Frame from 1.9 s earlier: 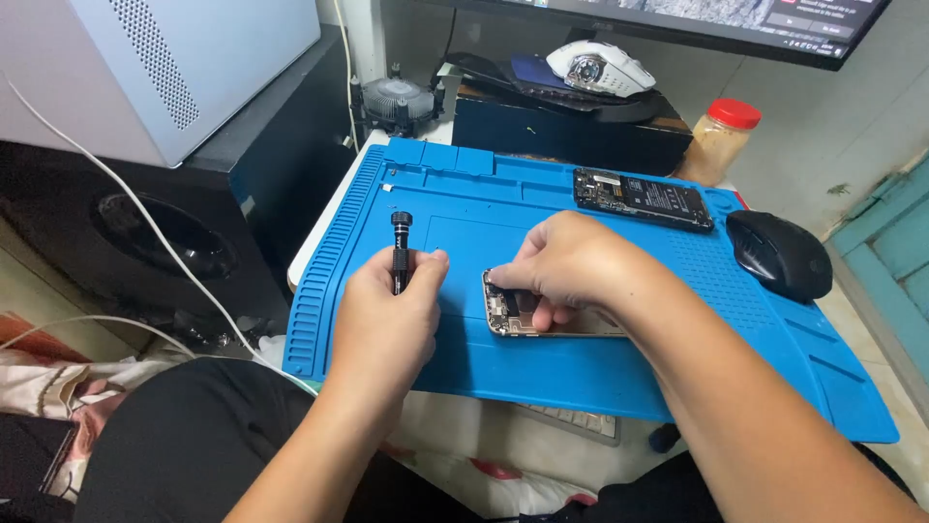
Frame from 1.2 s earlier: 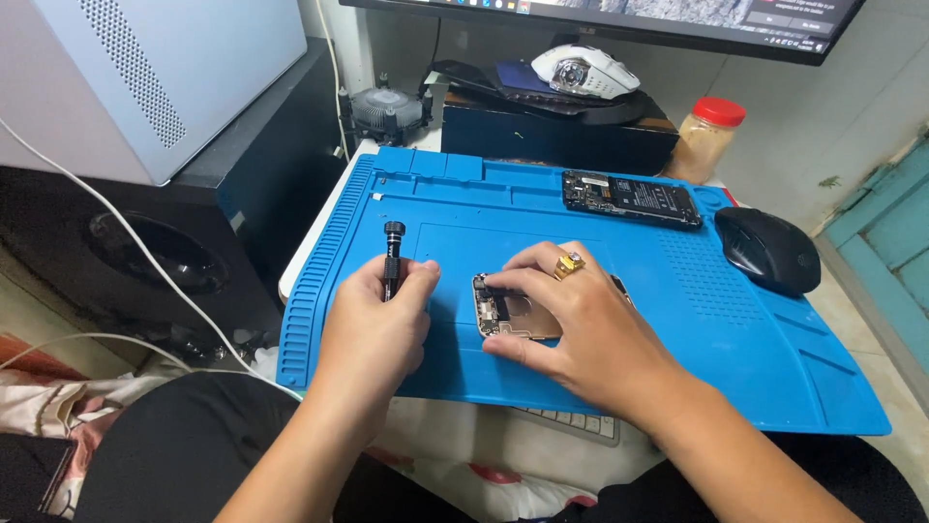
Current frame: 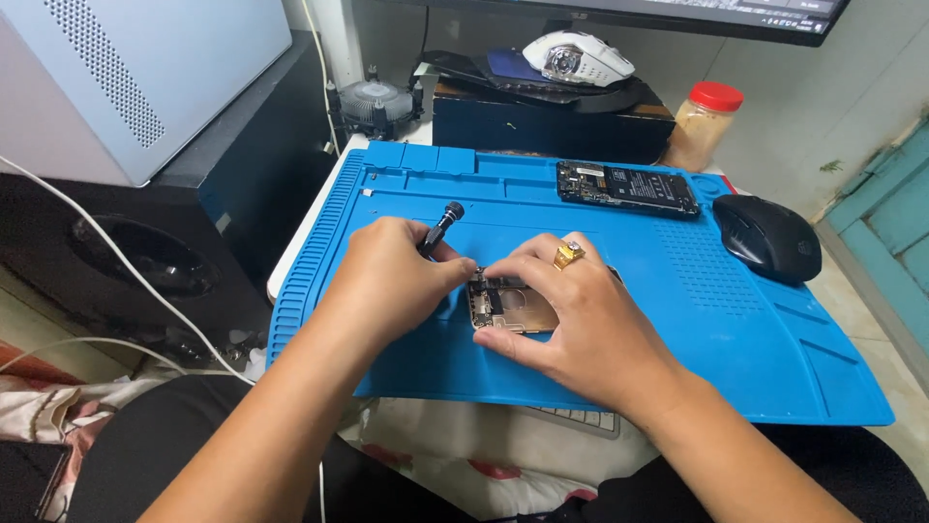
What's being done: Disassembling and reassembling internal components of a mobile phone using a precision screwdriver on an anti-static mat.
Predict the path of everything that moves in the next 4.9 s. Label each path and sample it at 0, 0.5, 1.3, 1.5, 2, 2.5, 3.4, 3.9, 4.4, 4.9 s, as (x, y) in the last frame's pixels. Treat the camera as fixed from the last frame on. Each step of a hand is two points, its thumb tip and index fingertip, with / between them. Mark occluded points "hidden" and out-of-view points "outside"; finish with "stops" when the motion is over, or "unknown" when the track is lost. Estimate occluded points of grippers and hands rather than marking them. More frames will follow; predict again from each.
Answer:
black precision screwdriver: (425, 250) (427, 250) (424, 251) (424, 249) (424, 249) (426, 252) (427, 251) (385, 216) (322, 133) (333, 221)
left hand: (471, 266)/(450, 280) (473, 271)/(452, 279) (460, 271)/(448, 281) (463, 271)/(451, 282) (463, 271)/(455, 282) (453, 273)/(443, 282) (466, 271)/(457, 277) (405, 197)/(424, 225) (337, 126)/(351, 151) (346, 216)/(327, 192)

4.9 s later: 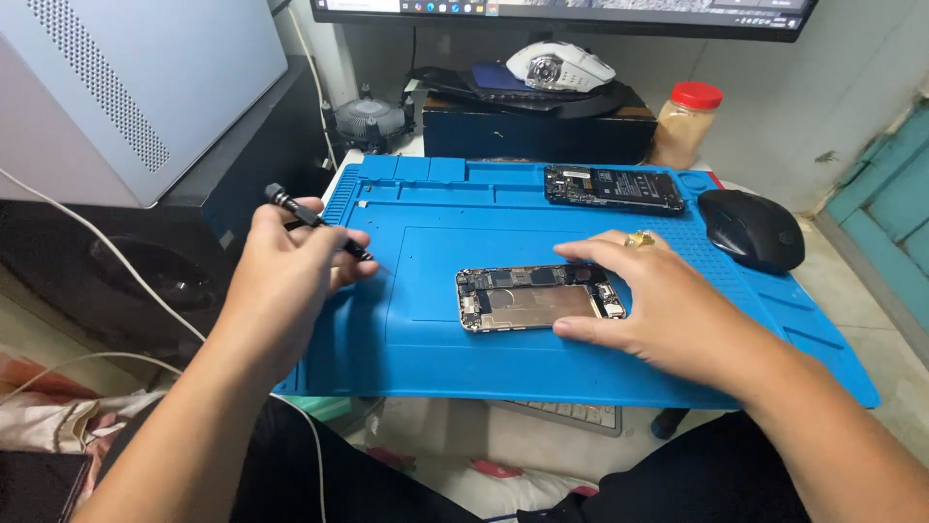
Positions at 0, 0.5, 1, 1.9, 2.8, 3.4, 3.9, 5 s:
black precision screwdriver: (327, 231) (348, 221) (330, 214) (407, 163) (443, 205) (449, 211) (453, 211) (466, 213)
opened silver phone chassis: (539, 298) (538, 298) (541, 290) (547, 270) stops
left hand: (338, 226)/(321, 205) (363, 218)/(338, 204) (355, 215)/(324, 201) (417, 161)/(404, 140) (442, 200)/(429, 178) (450, 212)/(441, 187) (453, 211)/(443, 188) (480, 227)/(453, 154)
right hand: (558, 328)/(556, 249) (558, 329)/(554, 255) (560, 321)/(561, 258) (552, 218)/(531, 212) (514, 251)/(515, 233) (512, 250)/(516, 245) (516, 250)/(517, 247) (500, 268)/(499, 267)

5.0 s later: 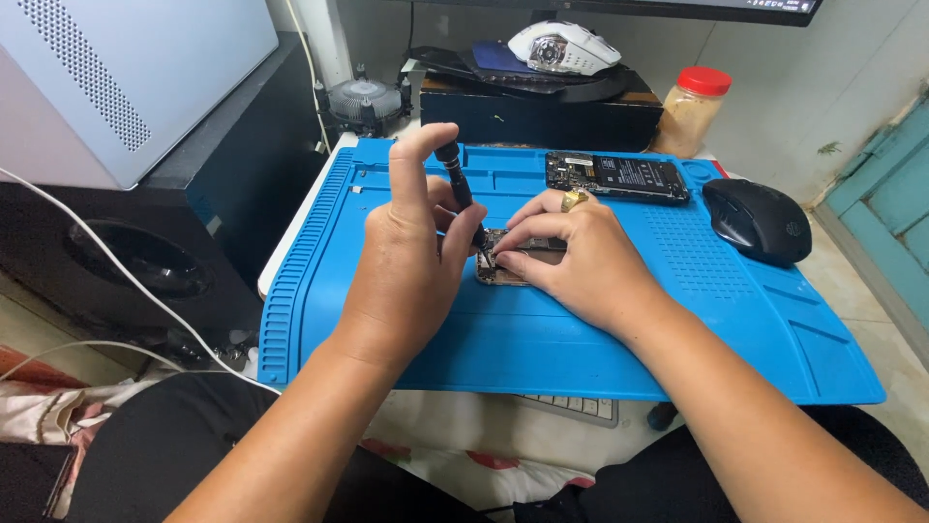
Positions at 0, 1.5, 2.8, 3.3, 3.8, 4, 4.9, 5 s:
black precision screwdriver: (464, 199) (428, 202) (447, 202) (384, 195) (343, 196) (351, 197) (442, 204) (442, 204)
left hand: (479, 214)/(452, 136) (438, 174)/(400, 141) (427, 182)/(403, 154) (392, 193)/(355, 130) (345, 187)/(295, 141) (355, 187)/(306, 137) (442, 197)/(402, 158) (441, 198)/(403, 158)
right hand: (498, 257)/(497, 256) (504, 253)/(499, 255) (496, 252)/(506, 253) (548, 198)/(534, 221) (547, 201)/(533, 217) (547, 202)/(532, 218) (509, 242)/(515, 243) (509, 242)/(515, 243)

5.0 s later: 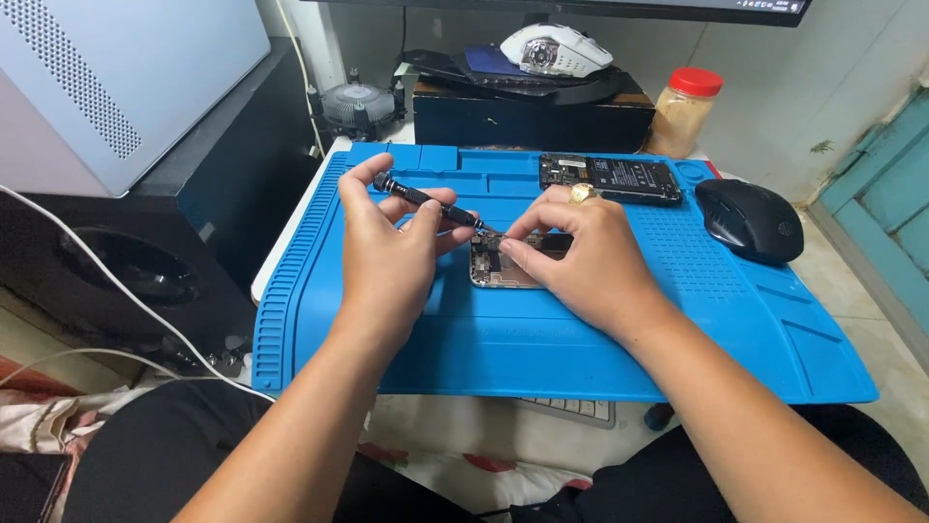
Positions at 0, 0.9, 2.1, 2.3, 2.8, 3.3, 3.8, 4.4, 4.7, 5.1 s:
black precision screwdriver: (436, 208) (426, 192) (463, 203) (477, 203) (479, 198) (481, 199) (480, 200) (486, 200) (372, 209) (360, 203)
left hand: (434, 201)/(395, 162) (435, 184)/(396, 130) (473, 214)/(465, 144) (486, 208)/(489, 146) (493, 187)/(500, 143) (491, 196)/(496, 141) (491, 206)/(495, 141) (487, 202)/(500, 141) (363, 187)/(333, 149) (349, 186)/(305, 159)
right hand: (503, 245)/(509, 246) (495, 257)/(493, 240) (499, 258)/(486, 253) (501, 257)/(487, 254) (502, 257)/(487, 255) (505, 255)/(487, 254) (506, 255)/(489, 254) (507, 257)/(487, 248) (537, 296)/(529, 227) (547, 281)/(537, 221)

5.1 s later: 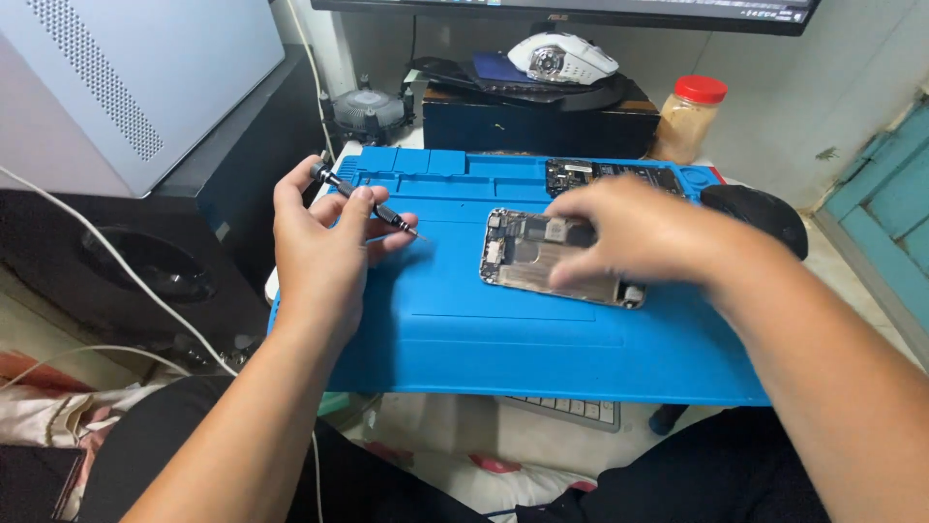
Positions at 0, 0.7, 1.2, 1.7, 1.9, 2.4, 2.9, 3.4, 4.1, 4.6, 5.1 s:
black precision screwdriver: (372, 205) (445, 223) (411, 189) (425, 196) (433, 198) (440, 202) (442, 203) (443, 204) (446, 205) (440, 202) (440, 200)
opened silver phone chassis: (563, 259) (598, 228) (545, 267) (532, 269) stops
left hand: (361, 189)/(319, 162) (454, 210)/(414, 171) (410, 173)/(367, 145) (414, 183)/(380, 154) (423, 186)/(390, 154) (432, 195)/(402, 156) (435, 197)/(407, 156) (434, 198)/(408, 156) (442, 201)/(418, 156) (436, 195)/(406, 150) (449, 191)/(423, 133)
right hand: (554, 283)/(544, 224) (607, 210)/(584, 185) (542, 250)/(514, 230) (507, 254)/(498, 224) (501, 250)/(504, 225) (504, 240)/(508, 237) (509, 237)/(509, 238) (512, 237)/(510, 239) (512, 241)/(512, 241) (506, 250)/(503, 233) (500, 254)/(493, 254)

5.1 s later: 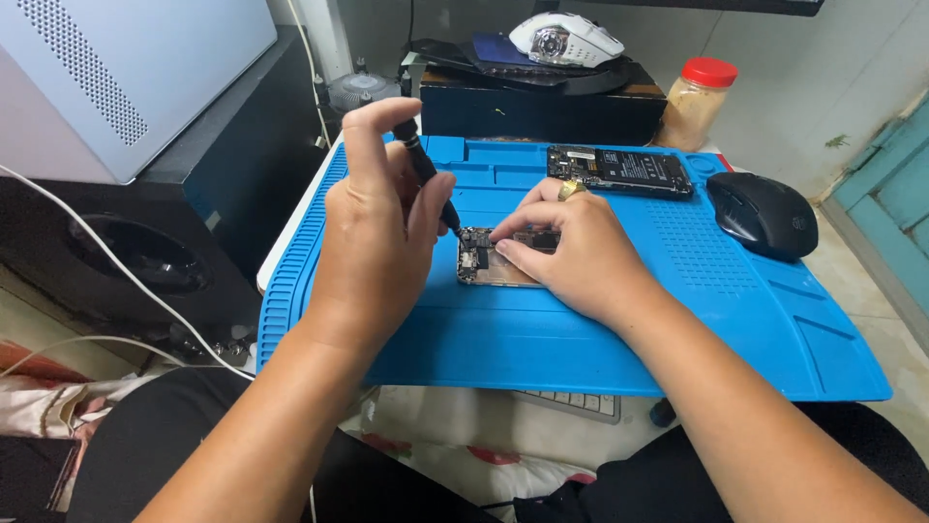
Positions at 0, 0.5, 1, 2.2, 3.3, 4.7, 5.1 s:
black precision screwdriver: (434, 186) (449, 199) (477, 197) (480, 197) (481, 197) (390, 204) (387, 202)
left hand: (444, 176)/(416, 115) (461, 193)/(441, 129) (478, 188)/(495, 124) (485, 174)/(506, 130) (480, 172)/(505, 130) (403, 190)/(403, 166) (391, 186)/(393, 163)
right hand: (498, 243)/(492, 243) (500, 242)/(491, 243) (500, 242)/(492, 242) (501, 242)/(492, 242) (501, 242)/(492, 243) (508, 228)/(506, 216) (532, 297)/(532, 222)

